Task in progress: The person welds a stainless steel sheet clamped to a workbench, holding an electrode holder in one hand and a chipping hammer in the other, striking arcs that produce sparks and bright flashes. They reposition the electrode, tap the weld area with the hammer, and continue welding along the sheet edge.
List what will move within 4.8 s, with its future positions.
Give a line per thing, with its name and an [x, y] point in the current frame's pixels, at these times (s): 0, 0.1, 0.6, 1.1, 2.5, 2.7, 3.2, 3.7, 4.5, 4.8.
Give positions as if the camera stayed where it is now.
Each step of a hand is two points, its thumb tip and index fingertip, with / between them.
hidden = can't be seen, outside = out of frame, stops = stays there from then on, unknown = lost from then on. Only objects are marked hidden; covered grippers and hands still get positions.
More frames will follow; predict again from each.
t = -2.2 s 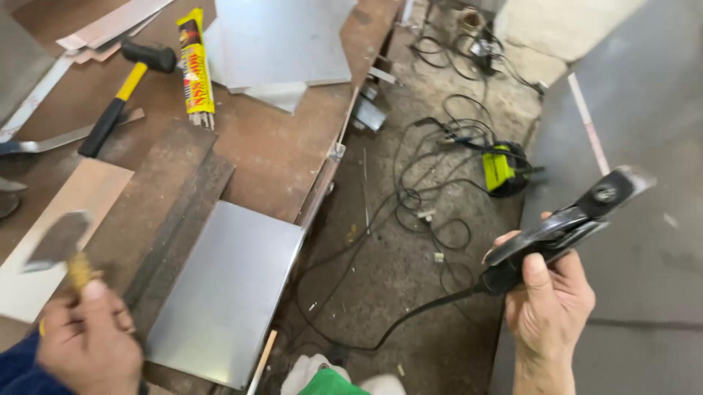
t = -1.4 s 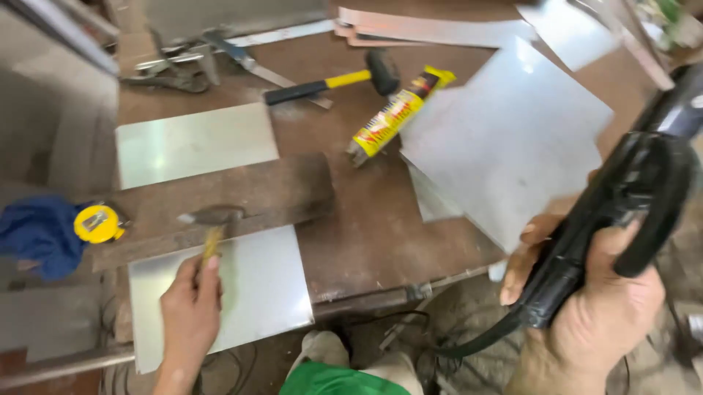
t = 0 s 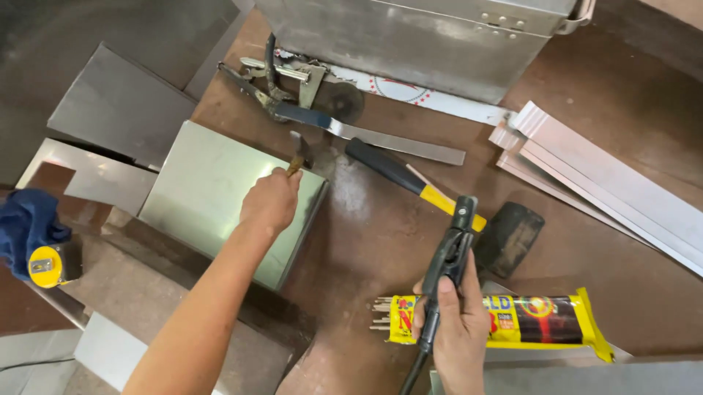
small hammer with yellow and black handle: [283, 181] [284, 182] [251, 209] stops
black welding electrode holder: [447, 269] [427, 263] [380, 241] [359, 239] stops
left hand: [302, 175]/[286, 186] [297, 170]/[280, 183] [297, 188]/[277, 194] stops
right hand: [448, 284]/[465, 246] [429, 278]/[446, 241] [375, 262]/[395, 227] [353, 260]/[371, 223] stops

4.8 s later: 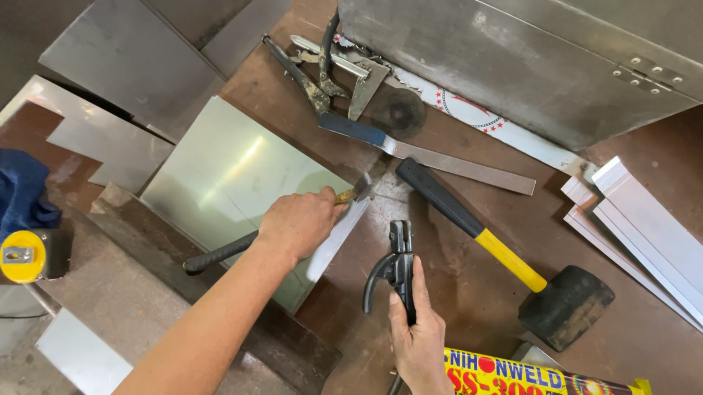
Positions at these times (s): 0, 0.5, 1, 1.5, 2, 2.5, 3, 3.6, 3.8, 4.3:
black welding electrode holder: [402, 274] [403, 273] [404, 270] [402, 275] [416, 285] [447, 336] [450, 353] [468, 381] [474, 387] [449, 345]
left hand: [343, 206]/[321, 209] [342, 205]/[320, 207] [343, 205]/[320, 208] [326, 212]/[320, 206] [341, 208]/[319, 208] [342, 207]/[321, 204] [347, 205]/[325, 203] [344, 194]/[322, 188] [338, 198]/[317, 195] [346, 208]/[324, 204]
right hand: [393, 298]/[419, 257] [393, 297]/[418, 255] [394, 296]/[419, 254] [392, 297]/[417, 257] [402, 310]/[433, 269] [427, 363]/[470, 322] [430, 381]/[475, 341] outside/[490, 366] outside/[496, 373] [427, 372]/[470, 330]

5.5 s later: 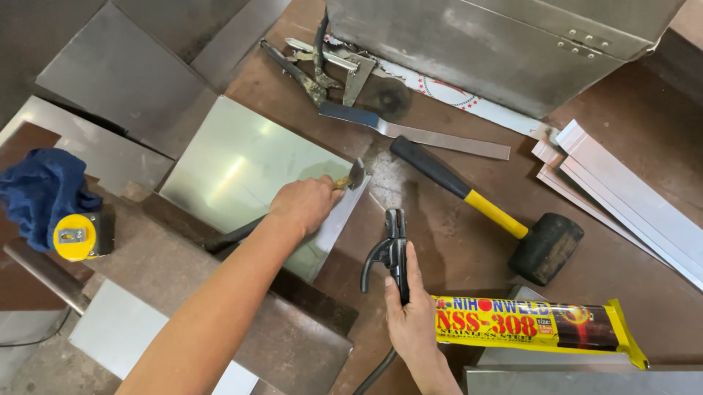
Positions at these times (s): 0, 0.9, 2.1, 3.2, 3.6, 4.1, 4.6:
small hammer with yellow and black handle: [294, 208] [312, 203] [232, 210] outside outside outside outside
black welding electrode holder: [397, 259] [417, 268] [433, 324] outside outside outside outside
left hand: [340, 192]/[321, 192] [354, 190]/[334, 187] [271, 186]/[258, 188] outside outside outside outside
right hand: [388, 281]/[413, 242] [403, 286]/[431, 253] [417, 352]/[445, 307] outside outside outside outside

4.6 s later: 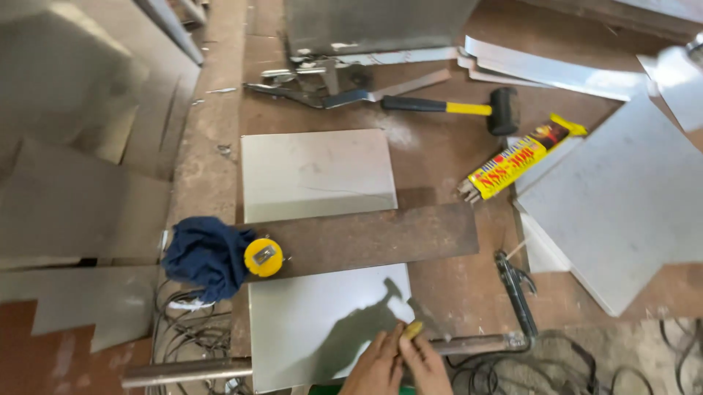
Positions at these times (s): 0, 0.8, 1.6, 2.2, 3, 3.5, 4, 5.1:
small hammer with yellow and black handle: [406, 340] [500, 195] [421, 160] [425, 157] [422, 175] [428, 194] [444, 203] [428, 336]
left hand: [397, 359]/[394, 330] [397, 200]/[385, 206] [373, 155]/[366, 127] [372, 152]/[364, 126] [372, 152]/[364, 125] [372, 153]/[364, 126] [371, 152]/[362, 125] [418, 205]/[404, 199]
right hand: [405, 345]/[401, 335] [500, 181]/[491, 172] [421, 148]/[415, 145] [415, 146]/[411, 142] [421, 160]/[418, 158] [431, 176]/[425, 188] [443, 183]/[440, 187] [437, 330]/[428, 346]

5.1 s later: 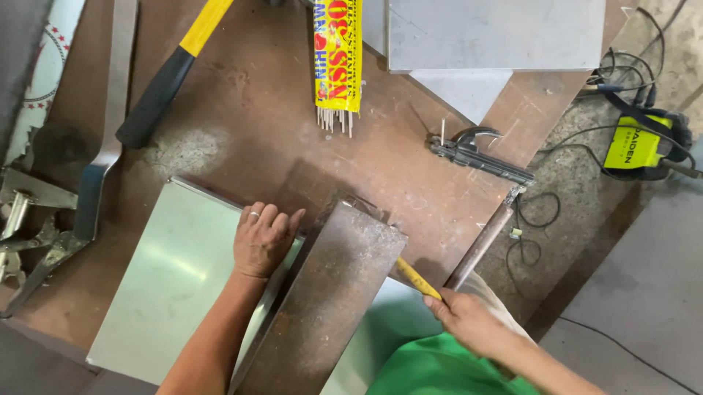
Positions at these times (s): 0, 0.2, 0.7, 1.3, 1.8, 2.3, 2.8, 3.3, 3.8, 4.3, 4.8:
small hammer with yellow and black handle: [437, 298] [460, 279] [453, 292] [412, 266] [274, 268] [305, 260] [438, 242] [484, 271] [461, 238] [445, 274] [458, 272]
left hand: [300, 209]/[280, 228] [300, 207]/[281, 226] [298, 207]/[280, 227] [265, 193]/[247, 206] [256, 190]/[247, 201] [257, 187]/[247, 202] [262, 189]/[248, 204] [258, 230]/[244, 236] [408, 289]/[378, 296] [401, 273]/[367, 277] [399, 277]/[366, 279]
right hand: [440, 288]/[445, 303] [438, 289]/[449, 302] [439, 300]/[450, 308] [430, 287]/[434, 216] [259, 269]/[279, 241] [293, 263]/[310, 231] [436, 280]/[438, 225] [486, 297]/[499, 301] [466, 253]/[472, 261] [449, 280]/[452, 278] [456, 283]/[468, 290]

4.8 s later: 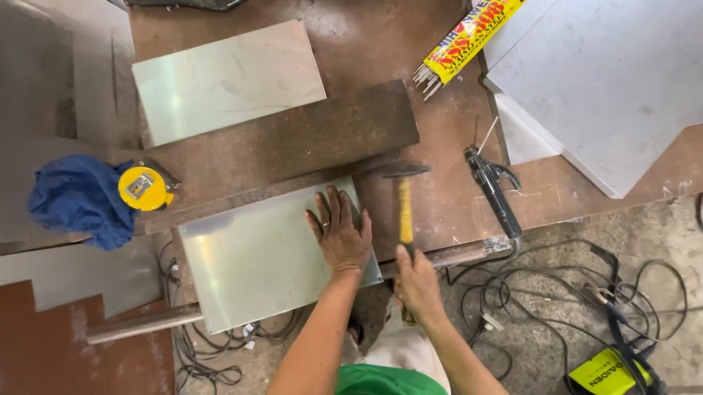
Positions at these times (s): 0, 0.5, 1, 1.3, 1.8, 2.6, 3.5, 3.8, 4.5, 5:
small hammer with yellow and black handle: [406, 244] [420, 233] stops
black welding electrode holder: [492, 191] [492, 191] [500, 184] [513, 188] [444, 236] [426, 188] [415, 183] stops
left hand: [363, 212]/[340, 194] [364, 202]/[334, 189] [357, 196]/[333, 188] stops
right hand: [398, 249]/[400, 267] [440, 235]/[450, 240] [499, 205]/[511, 192] [503, 211]/[521, 195] [457, 255]/[457, 237] [439, 196]/[436, 191] [427, 189]/[422, 182] [424, 190]/[424, 185] stops

